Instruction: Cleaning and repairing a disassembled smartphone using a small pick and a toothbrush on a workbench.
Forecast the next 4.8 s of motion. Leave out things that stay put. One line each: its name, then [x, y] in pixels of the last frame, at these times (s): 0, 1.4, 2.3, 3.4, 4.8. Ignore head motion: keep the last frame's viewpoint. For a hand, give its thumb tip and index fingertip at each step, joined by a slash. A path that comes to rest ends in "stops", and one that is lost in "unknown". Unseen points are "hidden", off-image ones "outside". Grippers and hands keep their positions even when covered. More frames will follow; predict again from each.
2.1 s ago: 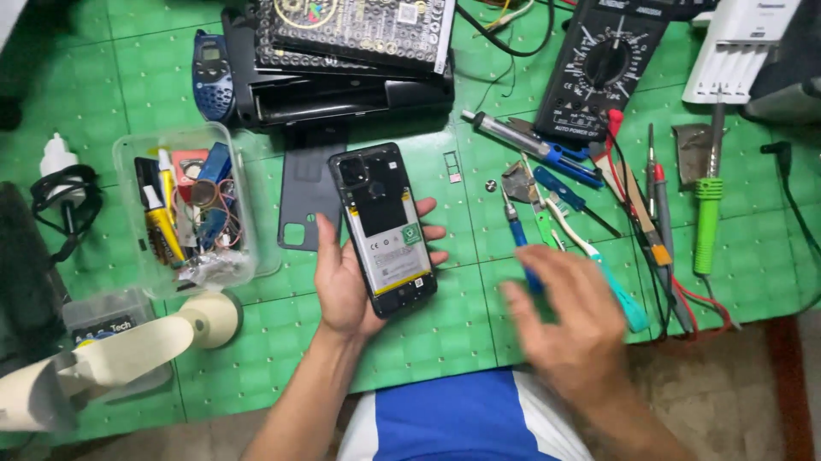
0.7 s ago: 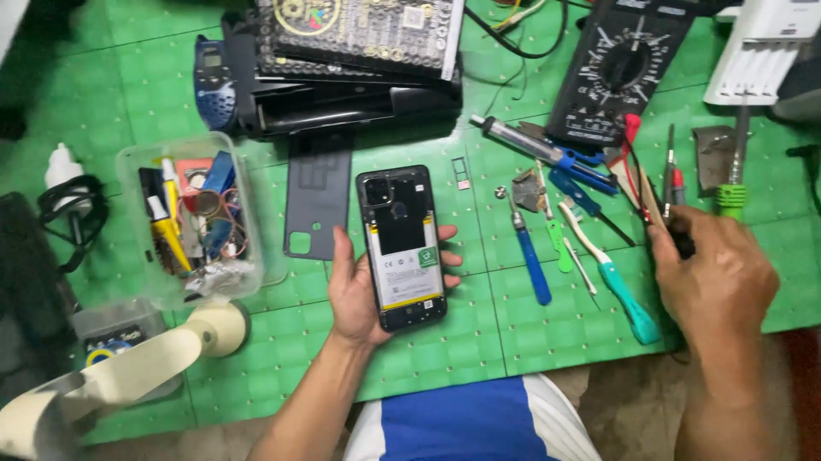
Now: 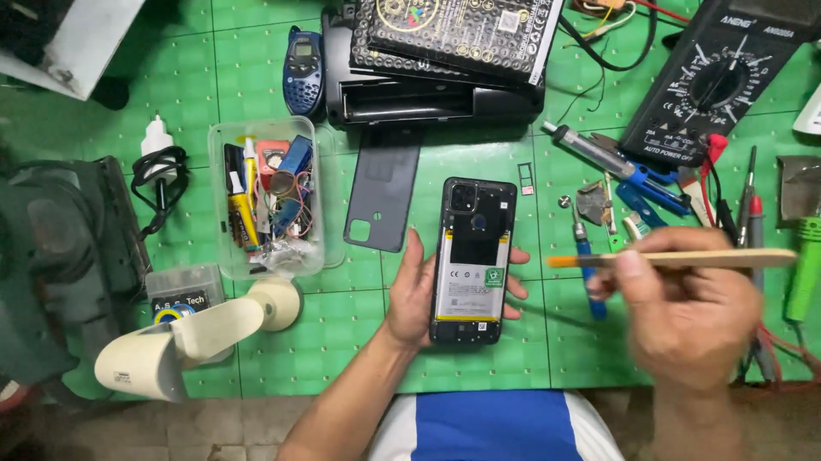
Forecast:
black smartphone with exposed battery: [472, 261] [483, 271] [461, 255] [465, 257] [453, 247]
small wooden-handled paintbrush: [670, 260] [575, 210] [707, 282] stops
teal and white toothbrush: [634, 230] [634, 230] [634, 230] [541, 255] [497, 311]
left hand: [413, 233]/[506, 231] [434, 237]/[522, 250] [403, 226]/[492, 222] [403, 225]/[500, 234] [388, 216]/[487, 222]
right hand: [622, 253]/[630, 250] [550, 201]/[545, 202] [691, 287]/[726, 288] [561, 281]/[536, 242] [535, 334]/[487, 306]

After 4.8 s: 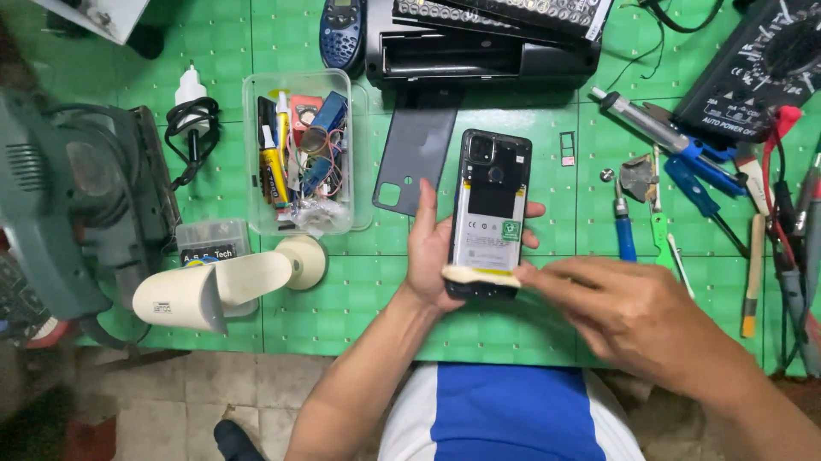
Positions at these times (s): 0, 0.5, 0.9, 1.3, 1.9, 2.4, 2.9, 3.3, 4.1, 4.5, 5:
black smartphone with exposed battery: [489, 214] [473, 208] [485, 219] [499, 233] [500, 231] [509, 241] [514, 239] [515, 239] [508, 236] [511, 238] [495, 232]
teal and white toothbrush: [532, 280] [598, 290] [627, 256] [609, 248] [596, 164] [618, 176] [591, 194] [570, 231] [601, 168] [594, 166] [672, 183]
left hand: [423, 178]/[527, 189] [417, 177]/[505, 174] [440, 182]/[524, 183] [449, 186]/[542, 204] [447, 193]/[541, 201] [453, 202]/[552, 221] [492, 233]/[538, 223] [502, 246]/[545, 235] [453, 220]/[545, 218] [451, 218]/[548, 221] [423, 204]/[534, 207]
right hand: [569, 308]/[522, 274] [632, 331]/[591, 284] [645, 294]/[616, 253] [632, 273]/[602, 243] [614, 176]/[590, 155] [635, 195]/[614, 169] [621, 211]/[583, 190] [607, 255]/[563, 222] [610, 186]/[597, 155] [611, 179]/[590, 154] [679, 201]/[670, 167]

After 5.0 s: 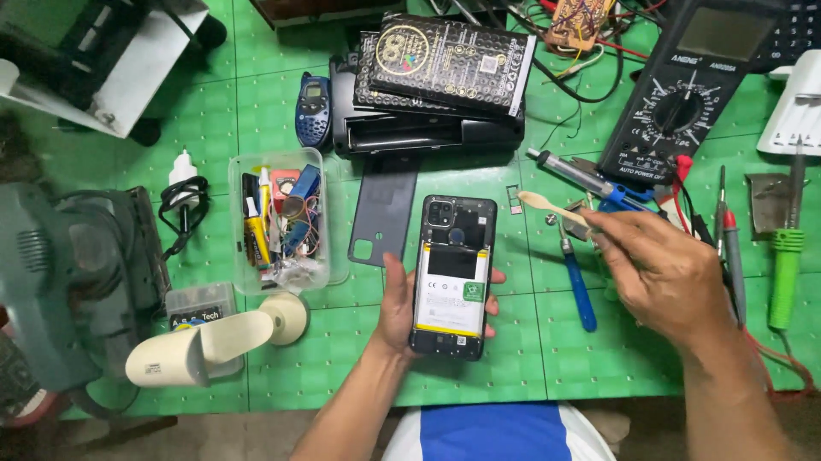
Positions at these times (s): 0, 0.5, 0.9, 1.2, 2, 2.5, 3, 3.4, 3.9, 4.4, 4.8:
black smartphone with exposed battery: [453, 277] [449, 277] [452, 279] [452, 277] [455, 273] [458, 273] [443, 269] [439, 263] stops
teal and white toothbrush: [591, 225] [546, 247] [569, 218] [564, 214] [496, 213] [512, 216] [617, 316] [697, 319] [676, 308] [627, 292] [627, 292]
thin metal pick: [623, 295] [623, 295] [623, 295] [623, 295] [623, 295] [623, 295] [623, 295] [623, 295] [623, 295] [623, 295] [645, 298]
left hand: [387, 257]/[485, 252] [383, 252]/[482, 249] [387, 257]/[487, 254] [389, 256]/[486, 251] [404, 257]/[489, 253] [406, 257]/[490, 254] [377, 244]/[473, 241] [371, 243]/[465, 232] [370, 244]/[464, 230] [371, 237]/[463, 231] [373, 236]/[462, 227]
right hand: [601, 239]/[587, 212] [575, 257]/[552, 234] [586, 229]/[569, 204] [598, 227]/[579, 202] [536, 223]/[512, 204] [553, 228]/[533, 206] [632, 322]/[648, 296] [681, 328]/[701, 310] [657, 315]/[660, 294] [627, 292]/[631, 285] [644, 292]/[655, 291]

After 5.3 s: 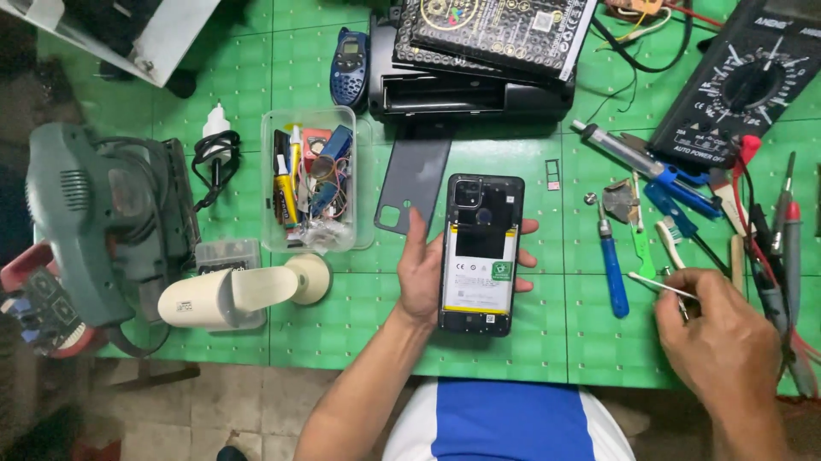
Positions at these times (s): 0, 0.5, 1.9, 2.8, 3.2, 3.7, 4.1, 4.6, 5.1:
black smartphone with exposed battery: [481, 255] [481, 267] [492, 338] [488, 344] stops
thin metal pick: [665, 287] [664, 281] [567, 283] [540, 282] stops
left hand: [413, 208]/[513, 204] [406, 212]/[491, 178] [443, 269]/[520, 256] [467, 282]/[521, 268] [467, 281]/[521, 268] [465, 280]/[518, 269] [462, 281]/[518, 273] [459, 286]/[520, 275] [465, 284]/[520, 274]
right hand: [670, 298]/[677, 288] [678, 296]/[670, 273] [571, 287]/[568, 279] [547, 283]/[546, 280] [547, 284]/[544, 280] [541, 288]/[540, 282] [540, 292]/[540, 283] [539, 291]/[537, 292] [545, 292]/[541, 283]

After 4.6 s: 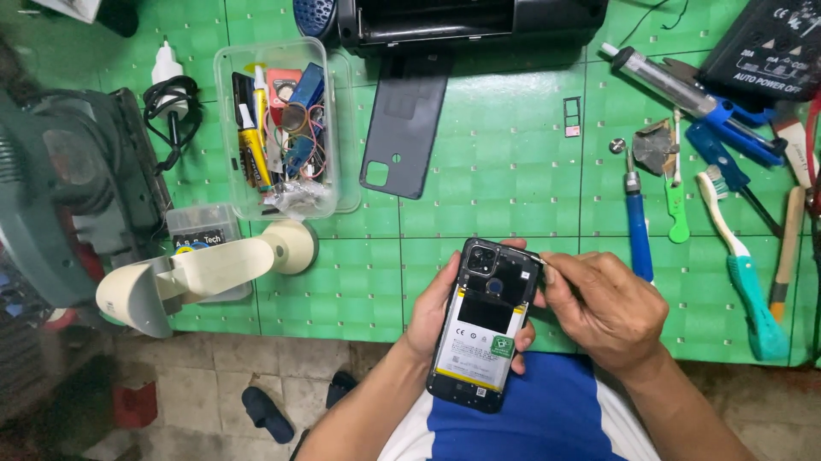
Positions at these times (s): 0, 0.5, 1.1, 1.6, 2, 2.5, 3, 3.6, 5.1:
right hand: [548, 264]/[545, 266] [556, 265]/[550, 254] [550, 264]/[548, 256] [548, 254]/[545, 252] [556, 251]/[551, 252] [555, 261]/[546, 250] [550, 262]/[542, 250] [545, 262]/[532, 248] [549, 264]/[549, 260]

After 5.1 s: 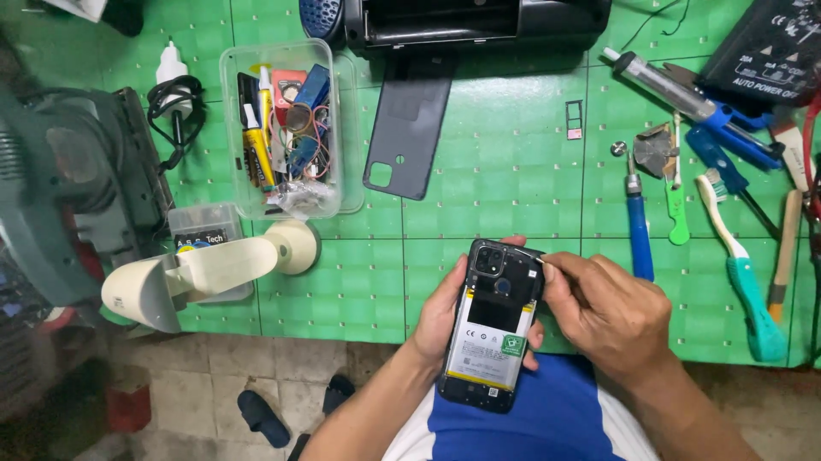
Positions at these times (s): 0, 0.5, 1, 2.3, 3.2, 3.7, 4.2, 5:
left hand: [467, 255]/[525, 237] [467, 254]/[524, 236] [466, 262]/[532, 235] [472, 263]/[535, 240] [472, 261]/[533, 244] [472, 260]/[532, 242] [472, 261]/[535, 244] [471, 256]/[546, 262]
right hand: [552, 265]/[552, 261] [549, 264]/[550, 259] [544, 262]/[540, 261] [541, 264]/[535, 263] [544, 248]/[535, 252] [542, 247]/[533, 252] [543, 239]/[537, 254] [543, 242]/[544, 248]

